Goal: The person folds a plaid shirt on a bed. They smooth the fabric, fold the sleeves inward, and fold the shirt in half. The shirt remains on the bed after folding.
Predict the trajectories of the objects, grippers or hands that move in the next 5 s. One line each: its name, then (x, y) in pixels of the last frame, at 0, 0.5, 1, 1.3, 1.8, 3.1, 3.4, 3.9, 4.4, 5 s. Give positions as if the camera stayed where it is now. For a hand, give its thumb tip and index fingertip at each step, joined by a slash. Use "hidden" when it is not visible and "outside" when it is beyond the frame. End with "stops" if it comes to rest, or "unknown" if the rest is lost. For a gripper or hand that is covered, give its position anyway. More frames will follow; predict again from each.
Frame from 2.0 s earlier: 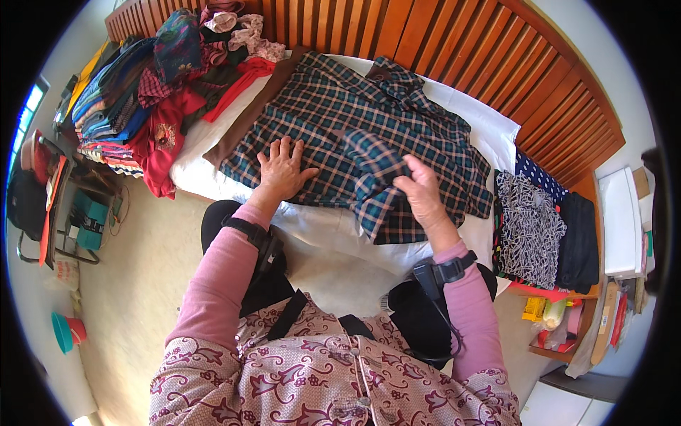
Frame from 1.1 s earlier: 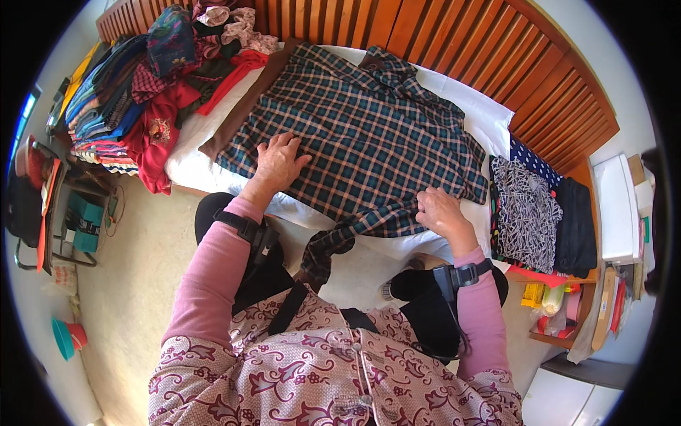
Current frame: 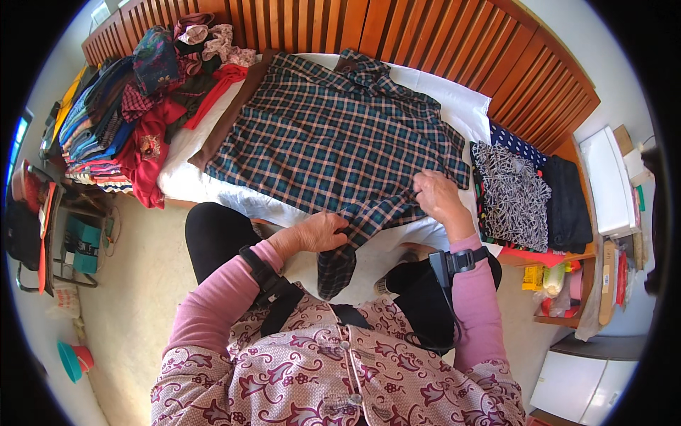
green plaid shirt with brown trim: (335, 144) (336, 143) (336, 144) (335, 142) (331, 142) (329, 138) (327, 136) (329, 131) (325, 129) (330, 131)
left hand: (344, 237)/(339, 234) (347, 250)/(338, 237) (346, 252)/(339, 239) (343, 254)/(340, 239) (341, 255)/(340, 237) (259, 159)/(251, 150) (221, 156)/(205, 151) (341, 244)/(329, 227) (360, 211)/(381, 207) (246, 171)/(249, 162)
right hand: (418, 197)/(415, 194) (430, 197)/(429, 197) (441, 187)/(452, 177) (435, 196)/(440, 184) (365, 244)/(358, 229) (371, 231)/(367, 229) (381, 213)/(375, 213) (383, 192)/(383, 196) (395, 261)/(391, 220) (458, 258)/(451, 239)

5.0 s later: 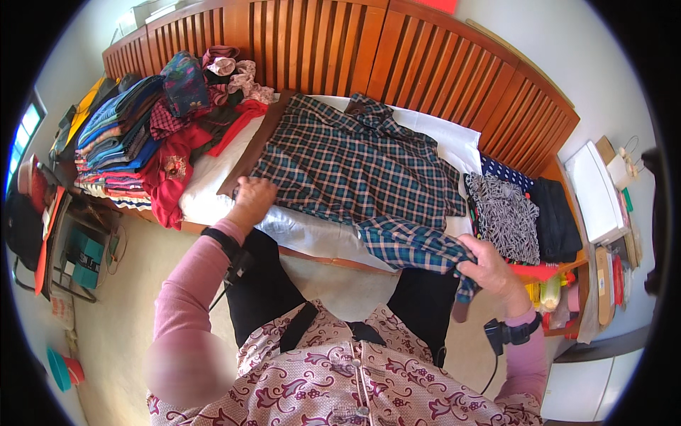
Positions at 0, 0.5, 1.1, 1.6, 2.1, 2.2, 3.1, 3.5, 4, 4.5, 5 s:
green plaid shirt with brown trim: (349, 165) (347, 175) (352, 176) (351, 189) (348, 188) (349, 190) (353, 185) (352, 174) stops
left hand: (266, 200)/(269, 192) (241, 207)/(252, 198) (264, 178)/(265, 177) (289, 135)/(284, 123) (277, 116)/(277, 111) (278, 117)/(276, 111) (311, 159)/(304, 124) (302, 184)/(296, 148) (298, 190)/(287, 153) (261, 213)/(262, 169) (246, 209)/(251, 173)
right hand: (461, 265)/(453, 251) (475, 312)/(472, 303) (456, 204)/(448, 198) (425, 158)/(426, 146) (429, 146)/(435, 144) (429, 146)/(435, 144) (396, 163)/(408, 139) (406, 186)/(403, 169) (423, 200)/(423, 178) (439, 228)/(436, 209) (442, 235)/(442, 226)

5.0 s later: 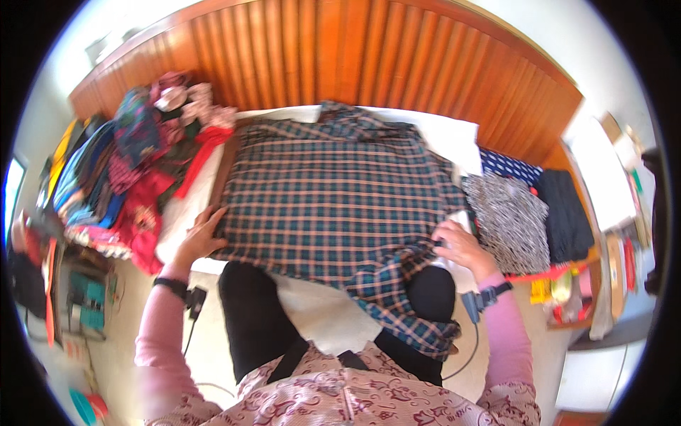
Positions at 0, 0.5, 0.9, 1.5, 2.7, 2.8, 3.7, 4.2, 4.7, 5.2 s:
green plaid shirt with brown trim: (330, 196) (321, 199) (325, 203) (321, 202) (318, 198) (317, 199) (323, 202) (314, 219) (317, 228) (312, 231)
left hand: (224, 246)/(224, 208) (247, 352)/(246, 354) (249, 367)/(251, 370) (249, 369)/(252, 371) (214, 256)/(217, 245) (211, 258)/(215, 247) (220, 258)/(226, 243) (357, 347)/(380, 315) (335, 329)/(340, 319) (329, 331)/(332, 308)
right hand: (440, 251)/(439, 239) (453, 254)/(446, 238) (457, 250)/(451, 242) (454, 244)/(448, 237) (434, 262)/(425, 256) (433, 263)/(425, 257) (416, 319)/(425, 306) (417, 366)/(425, 352) (365, 388)/(370, 343) (403, 357)/(406, 348)

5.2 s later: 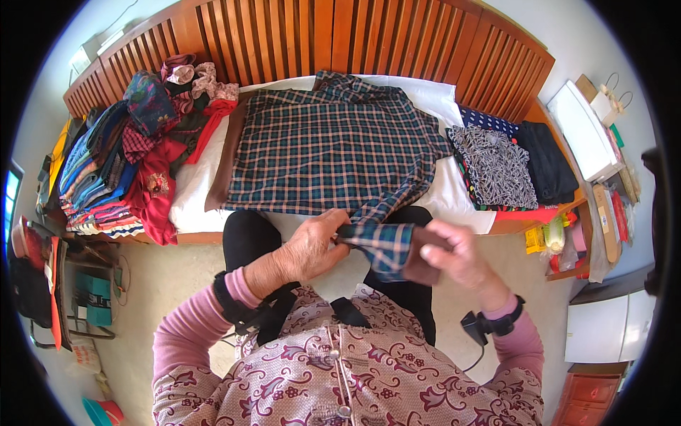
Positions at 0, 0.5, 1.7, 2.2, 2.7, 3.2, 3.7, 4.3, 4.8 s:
green plaid shirt with brown trim: (330, 151) (324, 131) (339, 127) (360, 113) (342, 120) (346, 120) (367, 134) (362, 156) (355, 156)
left hand: (350, 244)/(350, 222) (381, 215)/(393, 181) (323, 157)/(325, 123) (339, 178)/(350, 136) (324, 157)/(324, 133) (346, 174)/(338, 158) (315, 139)/(297, 127) (308, 273)/(273, 272) (339, 327)/(320, 343)
right hand: (419, 252)/(420, 247) (421, 174)/(418, 175) (373, 180)/(392, 188) (365, 171)/(364, 153) (383, 169)/(384, 175) (378, 171)/(377, 173) (401, 160)/(395, 148) (382, 251)/(391, 243) (372, 265)/(364, 243)

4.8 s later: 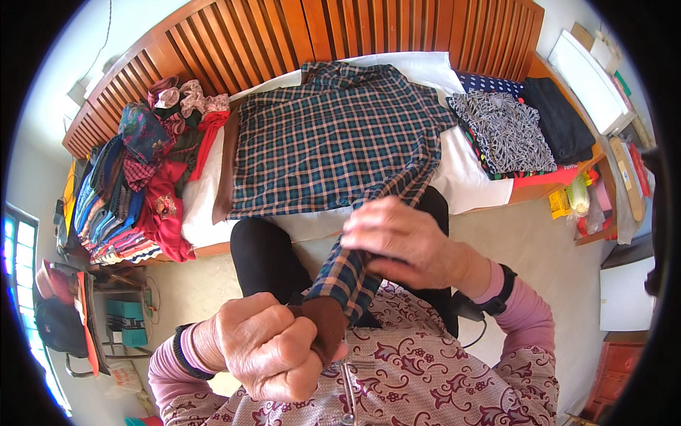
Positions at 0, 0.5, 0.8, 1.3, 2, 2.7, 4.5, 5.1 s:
green plaid shirt with brown trim: (328, 147) (302, 150) (315, 144) (323, 142) (314, 150) (305, 163) (296, 162) (296, 161)
left hand: (333, 331)/(305, 352) (354, 364)/(333, 369) (374, 378)/(346, 385) (353, 360)/(359, 337) (374, 374)/(395, 355) (380, 363)/(390, 328) (368, 299)/(368, 284) (380, 295)/(375, 277)
right hand: (373, 258)/(358, 237) (418, 241)/(409, 237) (446, 177)/(433, 166) (451, 176)/(448, 171) (433, 267)/(412, 247) (399, 324)/(394, 309) (420, 278)/(422, 266) (422, 274)/(424, 261)

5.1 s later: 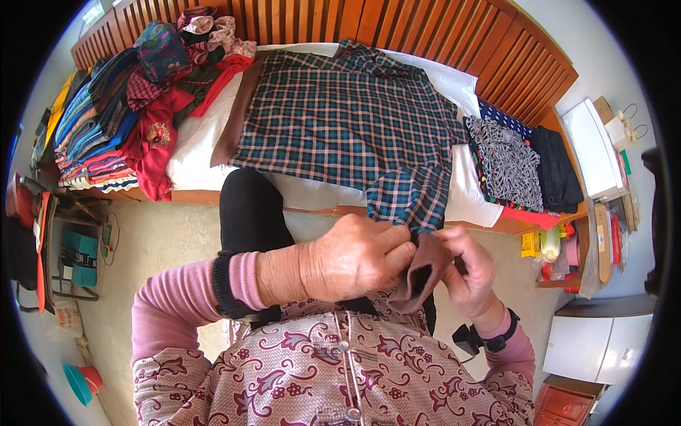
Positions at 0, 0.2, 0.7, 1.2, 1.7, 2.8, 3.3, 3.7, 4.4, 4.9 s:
green plaid shirt with brown trim: (344, 119) (343, 119) (343, 119) (342, 112) (334, 106) (332, 105) (332, 105) (333, 106) (339, 106) (329, 103)
left hand: (393, 274)/(395, 254) (369, 261)/(380, 243) (358, 275)/(383, 253) (391, 288)/(410, 236) (379, 264)/(396, 239) (387, 288)/(401, 271) (393, 284)/(403, 266) (395, 283)/(404, 267) (391, 286)/(410, 268) (381, 277)/(394, 258)
right hand: (433, 262)/(439, 250) (450, 261)/(458, 254) (422, 287)/(417, 276) (424, 266)/(421, 255) (408, 260)/(413, 243) (433, 363)/(435, 363) (432, 356)/(433, 356) (431, 352)/(431, 351) (430, 349)/(429, 347) (430, 348)/(429, 346)

